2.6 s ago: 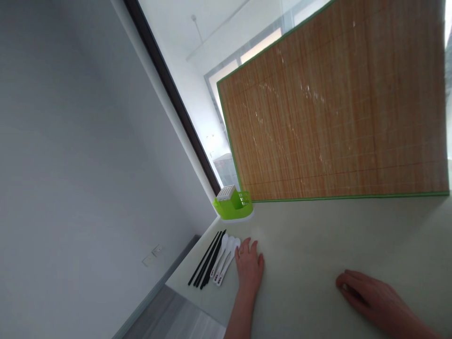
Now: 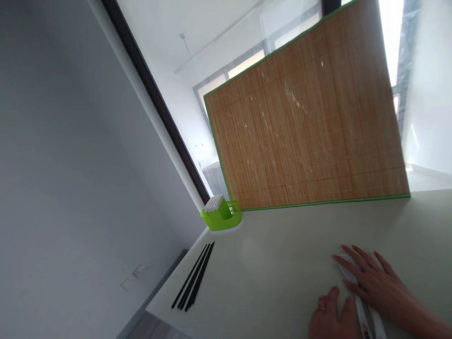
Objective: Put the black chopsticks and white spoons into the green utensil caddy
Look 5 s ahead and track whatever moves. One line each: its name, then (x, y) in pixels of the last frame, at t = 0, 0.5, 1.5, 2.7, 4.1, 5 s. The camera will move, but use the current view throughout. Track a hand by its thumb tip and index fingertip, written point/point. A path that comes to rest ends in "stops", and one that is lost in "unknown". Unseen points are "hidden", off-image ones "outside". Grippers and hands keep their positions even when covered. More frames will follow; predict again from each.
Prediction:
small white spoon: (355, 290) (352, 265) stops
white spoon: (375, 320) (373, 304) (369, 273) stops
pair of black chopsticks: (189, 276) (189, 276) (210, 257) (323, 275) (328, 274) (325, 271)
pair of black chopsticks: (195, 277) (203, 259) (212, 257) (333, 274) (329, 273) (335, 268)
pair of black chopsticks: (200, 278) (208, 258) (213, 257) (335, 274) (330, 273) (337, 268)
left hand: outside/(348, 295) (209, 275)/(201, 263) (205, 273)/(205, 271) (318, 304)/(318, 290) (362, 325)/(347, 295) (223, 205)/(214, 203)
right hand: (347, 280)/(335, 259) (339, 284)/(328, 267) (340, 283)/(330, 274) (340, 287)/(322, 275) (338, 293)/(324, 288) (330, 302)/(327, 305)

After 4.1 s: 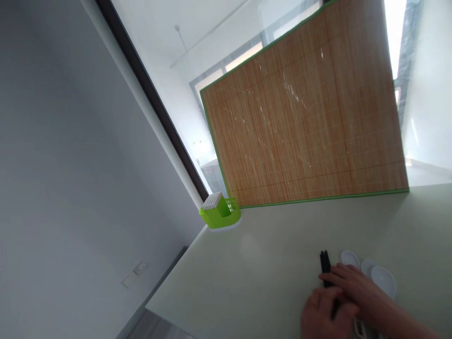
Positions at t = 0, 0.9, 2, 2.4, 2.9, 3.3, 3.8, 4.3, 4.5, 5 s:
green utensil caddy: (220, 214) (225, 213) (329, 216) (326, 217) (317, 215) stops
pair of black chopsticks: (326, 269) (323, 267) (323, 267) (323, 267) (323, 267) (323, 276) (323, 265) (323, 275) (315, 277) (310, 256)
left hand: (359, 320)/(345, 290) (221, 203)/(212, 201) (335, 206)/(313, 194) (332, 210)/(310, 190) (314, 284)/(313, 287) (334, 299)/(323, 296) (328, 299)/(324, 296) (319, 289)/(318, 294) (313, 280)/(312, 292) (314, 261)/(316, 274)
right hand: (336, 287)/(322, 283) (328, 296)/(325, 300) (325, 296)/(326, 298) (326, 295)/(326, 298) (331, 291)/(327, 294) (337, 290)/(328, 289) (329, 286)/(326, 292) (332, 284)/(322, 283) (331, 276)/(329, 275) (321, 308)/(317, 295)

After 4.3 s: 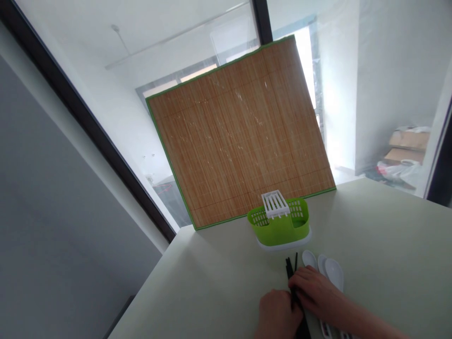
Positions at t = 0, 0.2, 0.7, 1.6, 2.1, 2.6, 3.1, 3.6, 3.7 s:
pair of black chopsticks: (292, 284) (286, 290) (279, 269) (272, 264) (282, 267) (270, 261) (251, 197) (263, 203) (263, 203)
left hand: (291, 303)/(291, 308) (285, 295)/(286, 309) (283, 275)/(286, 289) (278, 271)/(280, 270) (284, 276)/(286, 269) (270, 262)/(272, 257) (251, 197)/(252, 195) (263, 210)/(265, 206) (263, 210)/(265, 206)
right hand: (301, 292)/(293, 295) (299, 284)/(297, 284) (296, 326)/(290, 312) (286, 294)/(280, 294) (293, 303)/(284, 300) (295, 305)/(285, 295) (297, 299)/(291, 297) (296, 301)/(294, 301) (295, 301)/(293, 301)

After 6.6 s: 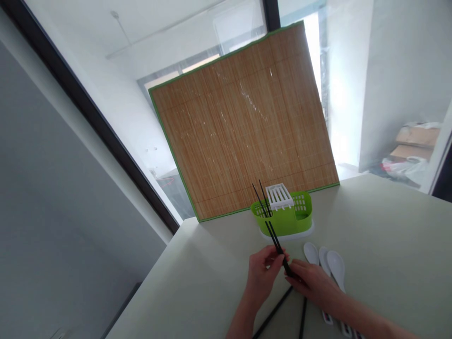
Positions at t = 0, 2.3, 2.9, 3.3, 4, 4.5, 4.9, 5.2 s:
pair of black chopsticks: (278, 249) (263, 198) stops
pair of black chopsticks: (288, 309) (288, 309) (288, 309) (280, 276) (288, 248) (290, 258) (280, 249) (246, 191)
right hand: (290, 277)/(291, 282) (295, 303)/(297, 302) (296, 270)/(296, 277) (296, 271)/(297, 278) (300, 291)/(294, 288) (294, 286)/(294, 290) (295, 286)/(296, 286) (298, 286)/(294, 287)

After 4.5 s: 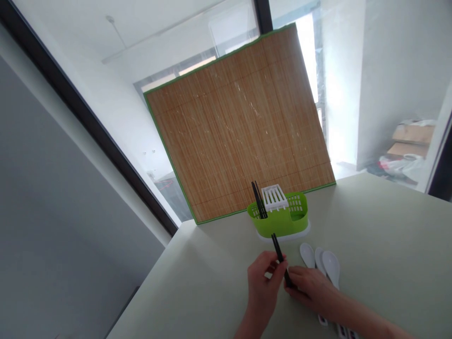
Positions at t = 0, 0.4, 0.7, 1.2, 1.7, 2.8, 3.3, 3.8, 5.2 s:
small white spoon: (309, 260) (309, 260) (309, 260) (309, 260) (309, 260) (309, 260) (317, 269) (308, 269) (260, 205)
pair of black chopsticks: (282, 261) (272, 252) (235, 195) (253, 200) (256, 200) (253, 198) stops
left hand: (284, 263)/(285, 260) (269, 246)/(268, 243) (237, 196)/(235, 192) (252, 200)/(250, 200) (259, 198)/(257, 202) (280, 246)/(281, 243) (298, 257)/(293, 247) (300, 265)/(299, 259) (262, 204)/(258, 209)
right hand: (289, 287)/(290, 291) (291, 287)/(292, 288) (294, 287)/(289, 289) (294, 288)/(290, 291) (294, 288)/(293, 293) (311, 252)/(307, 244) (307, 242)/(303, 240) (307, 253)/(301, 247) (307, 250)/(308, 254)

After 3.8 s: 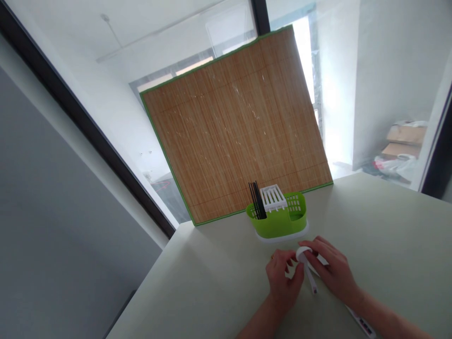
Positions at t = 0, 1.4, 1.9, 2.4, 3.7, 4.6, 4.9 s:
small white spoon: (308, 269) (259, 205) (259, 205) (260, 206) (260, 206) hidden hidden
white spoon: (353, 312) (353, 312) (327, 284) (315, 268) (249, 198) (259, 205) (260, 206)
left hand: (299, 265)/(299, 260) (261, 204)/(257, 209) (257, 202)/(252, 208) (291, 242)/(290, 234) (236, 192)/(234, 192) (254, 203)/(251, 202) (269, 230)/(269, 221)
right hand: (307, 254)/(300, 247) (307, 250)/(308, 254) (308, 251)/(308, 256) (313, 242)/(307, 236) (314, 233)/(313, 238) (312, 244)/(315, 253) (312, 250)/(318, 259)

